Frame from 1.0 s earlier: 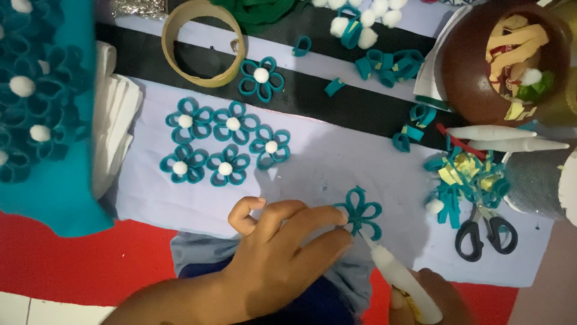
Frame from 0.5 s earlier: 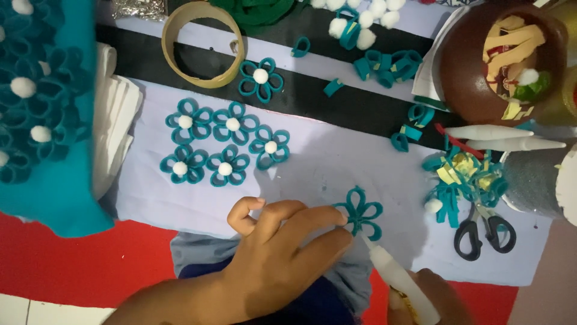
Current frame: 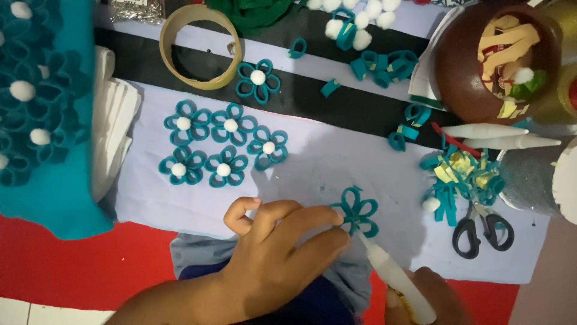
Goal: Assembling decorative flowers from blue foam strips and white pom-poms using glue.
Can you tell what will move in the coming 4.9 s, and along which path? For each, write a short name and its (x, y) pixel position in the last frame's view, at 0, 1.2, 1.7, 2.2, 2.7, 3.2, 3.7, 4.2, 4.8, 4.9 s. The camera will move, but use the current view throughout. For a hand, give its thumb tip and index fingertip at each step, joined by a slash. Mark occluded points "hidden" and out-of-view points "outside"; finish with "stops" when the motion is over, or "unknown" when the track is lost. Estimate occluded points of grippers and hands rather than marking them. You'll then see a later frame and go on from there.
white glue bottle with yellow label: hidden (402, 266) (405, 265) (431, 235) (417, 230) (412, 265) (412, 266) (415, 271) (425, 230) (426, 215)
blue looped flower without pom-pom: (354, 215) (350, 212) (344, 212) (335, 204) (337, 206) (345, 212) (348, 214) (349, 217) (338, 205) (339, 205)
left hand: (339, 245)/(346, 241) (338, 243)/(341, 236) (333, 237)/(332, 229) (326, 231)/(324, 224) (328, 235)/(325, 227) (336, 243)/(336, 237) (337, 245)/(336, 239) (339, 248)/(338, 242) (329, 237)/(326, 230) (330, 237)/(327, 229)

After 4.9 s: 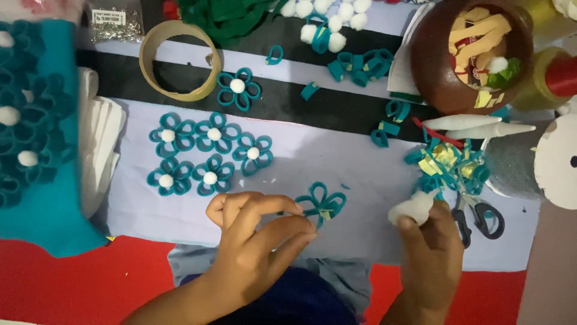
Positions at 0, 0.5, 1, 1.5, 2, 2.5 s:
white glue bottle with yellow label: (411, 210) (391, 198) stops
blue looped flower without pom-pom: (322, 205) (322, 203) (335, 220) (338, 223) (337, 223) (334, 219)
left hand: (315, 236)/(311, 228) (314, 234)/(311, 227) (320, 252)/(316, 241) (326, 257)/(319, 246) (323, 250)/(322, 247) (314, 244)/(323, 241)
right hand: (403, 225)/(414, 204) (369, 208)/(400, 193) (339, 239)/(352, 245) (339, 247)/(354, 246) (344, 257)/(358, 257) (341, 249)/(347, 253)

